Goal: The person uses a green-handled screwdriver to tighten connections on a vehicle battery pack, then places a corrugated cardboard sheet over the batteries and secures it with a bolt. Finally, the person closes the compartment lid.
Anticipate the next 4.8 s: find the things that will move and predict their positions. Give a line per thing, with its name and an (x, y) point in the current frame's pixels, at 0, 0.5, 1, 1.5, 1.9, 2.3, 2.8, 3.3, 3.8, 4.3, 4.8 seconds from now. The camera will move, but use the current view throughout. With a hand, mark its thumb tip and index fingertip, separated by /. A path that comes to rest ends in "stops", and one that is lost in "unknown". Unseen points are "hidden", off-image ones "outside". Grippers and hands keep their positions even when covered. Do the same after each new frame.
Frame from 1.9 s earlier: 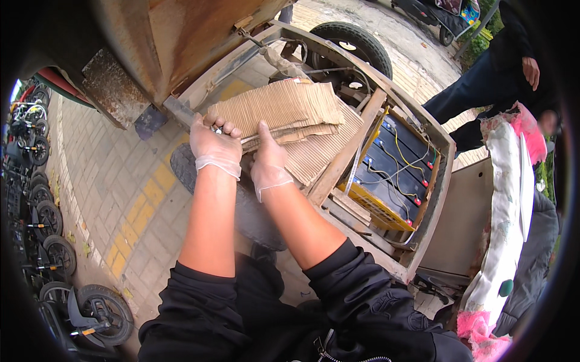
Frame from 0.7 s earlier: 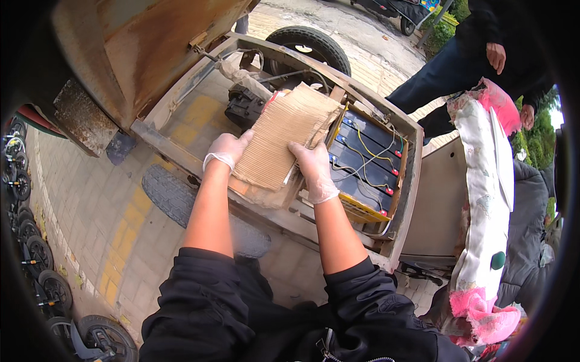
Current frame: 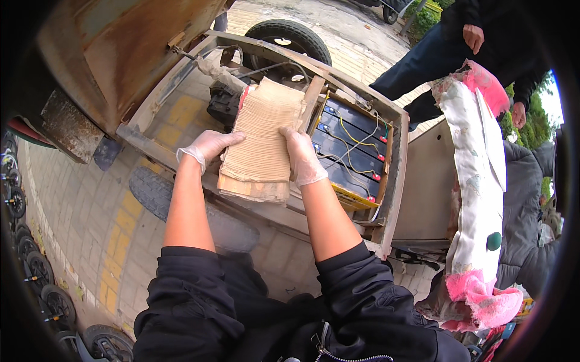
folded corrugated cardboard: (263, 138) (328, 130) (357, 147) (357, 149) (356, 150) stops
left hand: (246, 133)/(239, 145) (299, 134)/(291, 147) (309, 153)/(299, 170) (308, 160)/(297, 177) (307, 164)/(291, 178) (314, 171)/(298, 182) (316, 173)/(301, 184) (309, 173)/(295, 183) (307, 180)/(291, 188) (311, 178)/(294, 187) (312, 179)/(297, 187)
right hand: (281, 127)/(282, 128) (352, 127)/(351, 115) (370, 147)/(370, 139) (360, 138)/(378, 117) (338, 136)/(351, 117) (340, 136)/(357, 117) (331, 125)/(345, 101) (349, 117)/(360, 108) (346, 117)/(354, 110) unknown

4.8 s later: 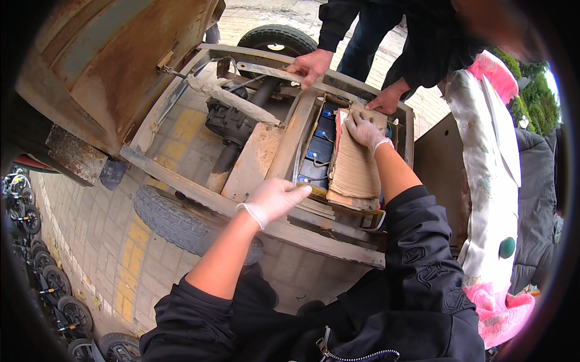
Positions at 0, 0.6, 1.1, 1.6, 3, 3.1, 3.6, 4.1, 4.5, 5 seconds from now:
folded corrugated cardboard: (357, 157) (356, 160) (357, 168) stops
flat metal retaining bar: (306, 81) (306, 81) (306, 81) (368, 192) (358, 197) (357, 197) (356, 192) (361, 186) (364, 168) (363, 165)
left hand: (309, 191)/(295, 198) (290, 157)/(287, 167) (298, 153)/(303, 166) (342, 202)/(330, 207) (329, 222)/(322, 217) (329, 223)/(321, 219) (330, 220)/(318, 221) (332, 218)/(318, 219) (334, 215)/(320, 216) (335, 214)/(321, 215)
right hand: (346, 120)/(354, 112) (344, 120)/(355, 111) (358, 123)/(360, 121) (356, 188)/(353, 193) (333, 220)/(336, 222) (333, 220)/(335, 223) (332, 222)/(336, 231) (334, 219)/(340, 230) (333, 219)/(341, 226) (373, 153)/(377, 158)

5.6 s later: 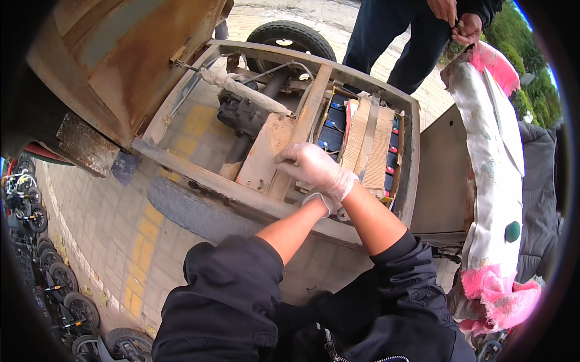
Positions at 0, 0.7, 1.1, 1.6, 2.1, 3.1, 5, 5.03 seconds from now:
flat metal retaining bar: (368, 140) (369, 138) (365, 150) (364, 153) (364, 153) (346, 201) stops
small metal bolt: (277, 162) (345, 175) (343, 211) stops
left hand: (348, 200)/(341, 189) (347, 203)/(334, 197) (347, 200)/(331, 203) (348, 202)/(331, 206) (347, 201)/(330, 205) stops
right hand: (287, 166)/(284, 159) (345, 182)/(343, 179) (349, 216)/(348, 213) (349, 217)/(350, 214) (345, 218)/(350, 216) (345, 219)/(348, 210) (356, 216)/(350, 202) (356, 215)/(349, 200)

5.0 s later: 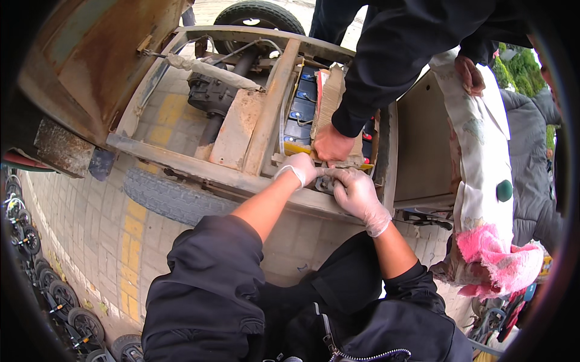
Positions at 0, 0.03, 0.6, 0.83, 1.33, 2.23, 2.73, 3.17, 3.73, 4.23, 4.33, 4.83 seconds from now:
left hand: (326, 175)/(309, 175) (326, 175)/(309, 175) (313, 170)/(307, 170) (313, 169)/(306, 170) (327, 175)/(309, 170) (327, 173)/(311, 168) (328, 170)/(311, 169) (328, 170)/(313, 165) stops
right hand: (337, 185)/(328, 171) (336, 184)/(327, 169) (340, 190)/(320, 172) (340, 191)/(320, 173) (342, 193)/(327, 179) (328, 187)/(322, 182) (328, 186)/(328, 174) (325, 182)/(333, 181) (328, 186)/(331, 178) (326, 188)/(325, 175) (325, 184)/(328, 175) (332, 188)/(324, 178)

